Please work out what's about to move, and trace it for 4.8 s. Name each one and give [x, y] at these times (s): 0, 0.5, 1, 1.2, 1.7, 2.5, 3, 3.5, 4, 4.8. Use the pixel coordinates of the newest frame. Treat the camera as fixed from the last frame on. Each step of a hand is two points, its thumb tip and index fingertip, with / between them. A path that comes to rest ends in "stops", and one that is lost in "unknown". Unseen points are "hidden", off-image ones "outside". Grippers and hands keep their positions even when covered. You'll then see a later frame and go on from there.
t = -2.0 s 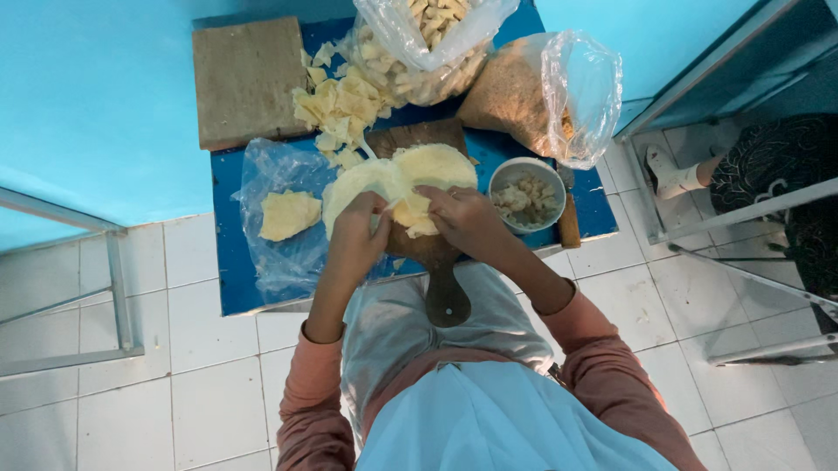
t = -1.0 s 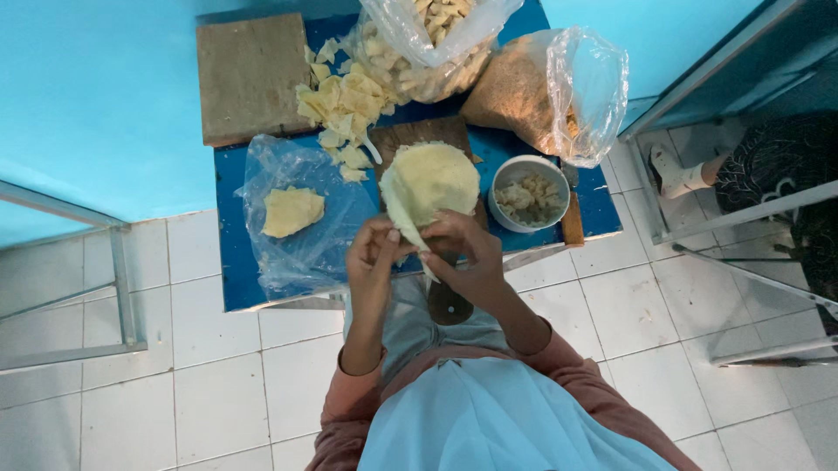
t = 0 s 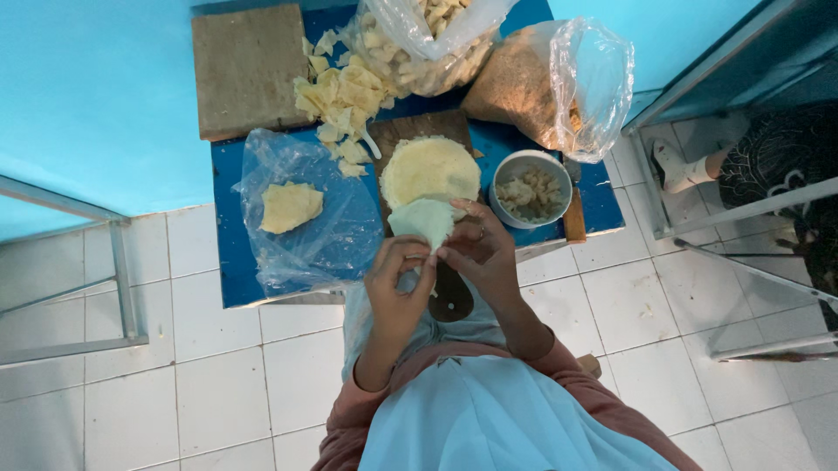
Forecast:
thin round pale yellow pastry wrapper: [426, 225] [425, 239] [430, 263] [431, 265] [430, 265] [434, 264] [445, 259] [461, 242] [455, 261] [468, 249]
torn lacy pale yellow pastry wrapper: hidden hidden hidden hidden hidden hidden hidden [388, 251] [408, 260] [410, 263]
left hand: [431, 257]/[425, 250] [427, 268]/[422, 267] [423, 272]/[423, 266] [416, 264]/[416, 262] [413, 264]/[407, 267] [429, 267]/[420, 241] [392, 254]/[386, 263] [365, 252]/[358, 241] [434, 252]/[418, 249] [392, 248]/[386, 224]
right hand: [442, 253]/[457, 204] [437, 262]/[443, 215] [437, 264]/[447, 206] [442, 250]/[454, 205] [449, 259]/[460, 224] [446, 263]/[462, 225] [471, 238]/[490, 198] [499, 219]/[516, 189] [466, 236]/[480, 191] [471, 240]/[489, 190]

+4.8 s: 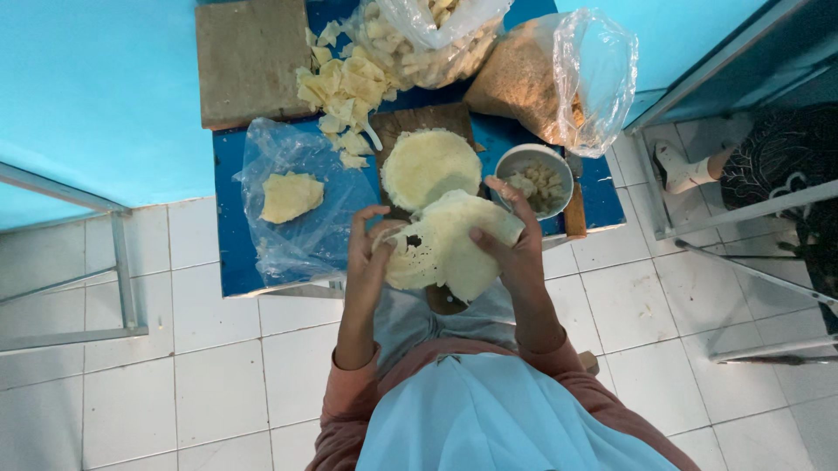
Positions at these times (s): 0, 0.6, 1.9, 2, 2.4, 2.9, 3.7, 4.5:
thin round pale yellow pastry wrapper: [467, 242] [512, 232] [462, 226] [450, 236] [449, 240] [446, 244] [446, 246] [446, 239]
torn lacy pale yellow pastry wrapper: [410, 255] [392, 244] [334, 88] stops
left hand: [392, 240]/[387, 216] [376, 218]/[372, 242] [447, 239]/[443, 230] [445, 236]/[433, 228] [447, 254]/[435, 244] [429, 246]/[422, 246] [442, 245]/[425, 243] [411, 232]/[401, 240]
right hand: [471, 234]/[490, 184] [538, 213]/[573, 169] [452, 243]/[483, 202] [445, 254]/[462, 206] [454, 248]/[472, 200] [469, 233]/[479, 202] [451, 251]/[459, 216] [468, 231]/[488, 188]

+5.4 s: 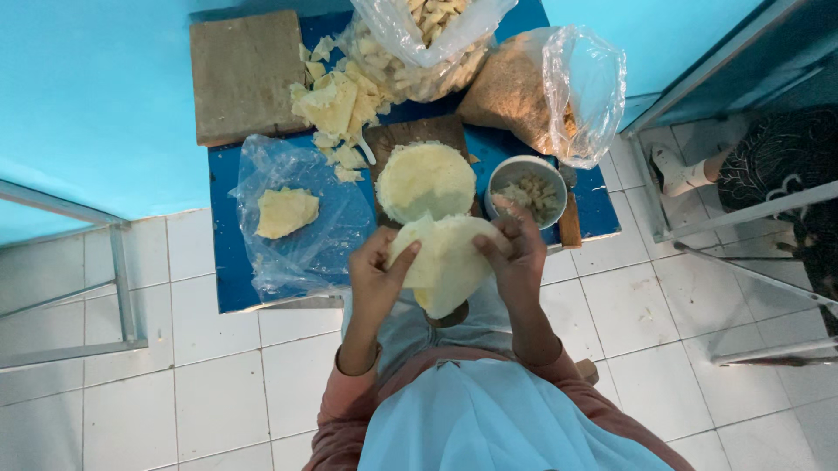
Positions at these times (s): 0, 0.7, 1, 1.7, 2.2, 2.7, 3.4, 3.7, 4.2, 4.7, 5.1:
thin round pale yellow pastry wrapper: [449, 262] [545, 256] [534, 253] [526, 256] [486, 237] [433, 268] [436, 262] [423, 251] [435, 261] [440, 273] [437, 274]
thin round pale yellow pastry wrapper: [416, 259] [386, 207] [434, 181] [428, 186] stops
left hand: [417, 245]/[411, 246] [392, 195]/[385, 189] [424, 152]/[416, 143] [399, 195]/[394, 149] [469, 272]/[464, 246] [421, 258]/[423, 258] [428, 263]/[429, 259] [431, 263]/[433, 258] [436, 277]/[429, 254] [427, 280]/[425, 266] [429, 267]/[428, 259]
right hand: [475, 240]/[500, 201] [574, 233]/[607, 204] [557, 236]/[590, 208] [543, 237]/[568, 211] [483, 241]/[518, 204] [442, 274]/[465, 221] [440, 275]/[465, 242] [449, 266]/[470, 227] [456, 261]/[472, 221] [459, 256]/[471, 218] [448, 267]/[466, 225]

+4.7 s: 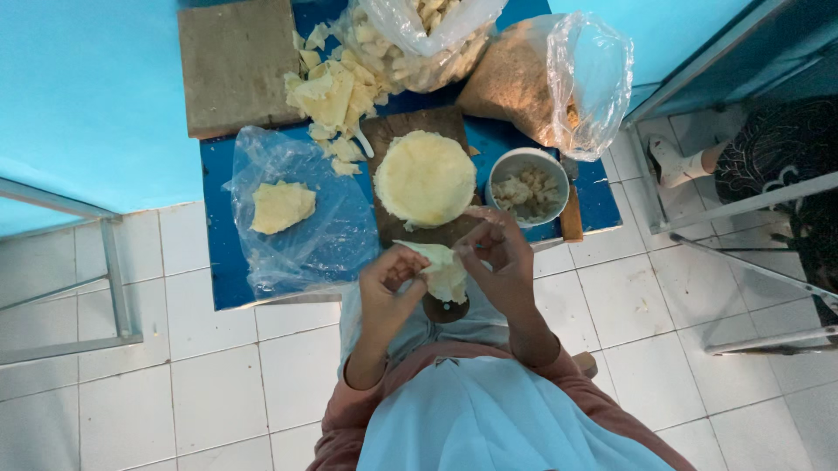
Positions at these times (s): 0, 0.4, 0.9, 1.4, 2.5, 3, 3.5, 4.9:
left hand: [427, 275]/[424, 261] [428, 262]/[428, 254] [426, 260]/[421, 263] [430, 262]/[419, 250] [421, 255]/[416, 258] [422, 263]/[419, 244] [419, 254]/[410, 257] [418, 242]/[415, 239]
right hand: [459, 251]/[471, 212] [448, 262]/[466, 219] [458, 250]/[479, 213] [447, 272]/[468, 222] [455, 255]/[471, 215] [458, 249]/[478, 206] [467, 247]/[481, 214] [452, 252]/[468, 210]

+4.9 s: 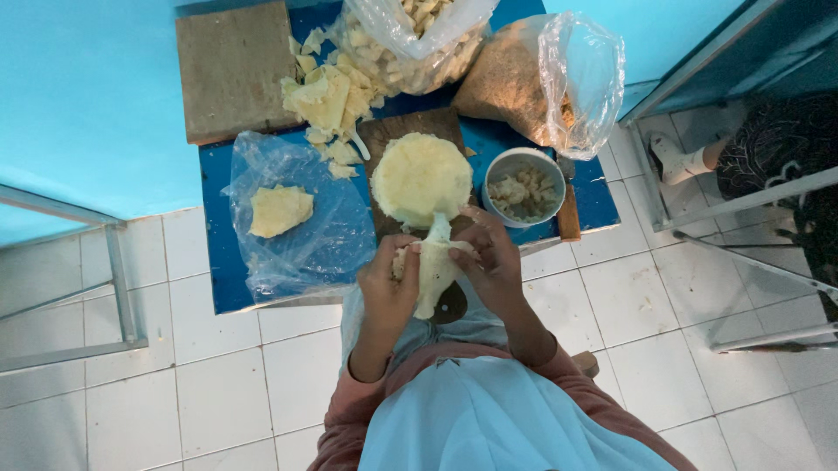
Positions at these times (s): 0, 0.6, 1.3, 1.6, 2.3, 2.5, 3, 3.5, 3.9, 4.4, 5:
thin round pale yellow pastry wrapper: [435, 264] [437, 275] [431, 264] [424, 265] [432, 252] [433, 270] [458, 236] [494, 240] [451, 252] [418, 168] [417, 179]
thin lacy pale yellow pastry wrapper: hidden hidden hidden hidden hidden hidden [398, 244] [318, 241] [308, 228] [308, 228] [327, 239]
left hand: [415, 244]/[412, 240] [436, 259]/[443, 243] [413, 243]/[413, 236] [430, 258]/[431, 253] [411, 247]/[397, 272] [431, 257]/[419, 276] [365, 241]/[375, 263] [330, 225]/[311, 240] [433, 245]/[434, 213] [405, 201]/[404, 197] [310, 225]/[329, 198]
right hand: [450, 253]/[465, 210] [452, 257]/[459, 219] [459, 257]/[466, 216] [439, 270]/[444, 209] [461, 240]/[473, 209] [434, 246]/[439, 206] [480, 210]/[500, 182] [499, 218]/[496, 178] [450, 229]/[423, 188] [448, 199]/[427, 172] [463, 217]/[445, 191]

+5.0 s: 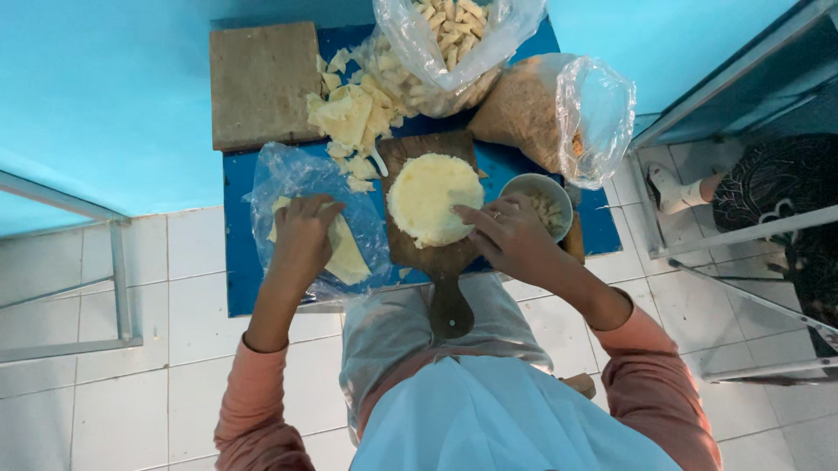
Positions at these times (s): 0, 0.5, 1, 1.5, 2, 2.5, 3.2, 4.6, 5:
thin lacy pale yellow pastry wrapper: [340, 249] [373, 229] [437, 243] [443, 189] [434, 197] stops
knife with wooden handle: [575, 220] [575, 220] [575, 220] [575, 220] [575, 220] [579, 220] [595, 223] [446, 201] [445, 202]
left hand: [324, 234]/[344, 209] [363, 229]/[358, 224] [437, 243]/[441, 219] [415, 163]/[416, 156] [409, 230]/[416, 219] [418, 200]/[418, 182] [421, 168]/[417, 159] [434, 206]/[408, 171] [434, 204]/[407, 171]
right hand: [472, 235]/[457, 209] [443, 255]/[437, 202] [466, 223]/[465, 176] [473, 162]/[467, 115] [468, 221]/[438, 197] [568, 228]/[587, 201] [592, 239]/[605, 209] [462, 245]/[454, 207] [460, 245]/[452, 206]

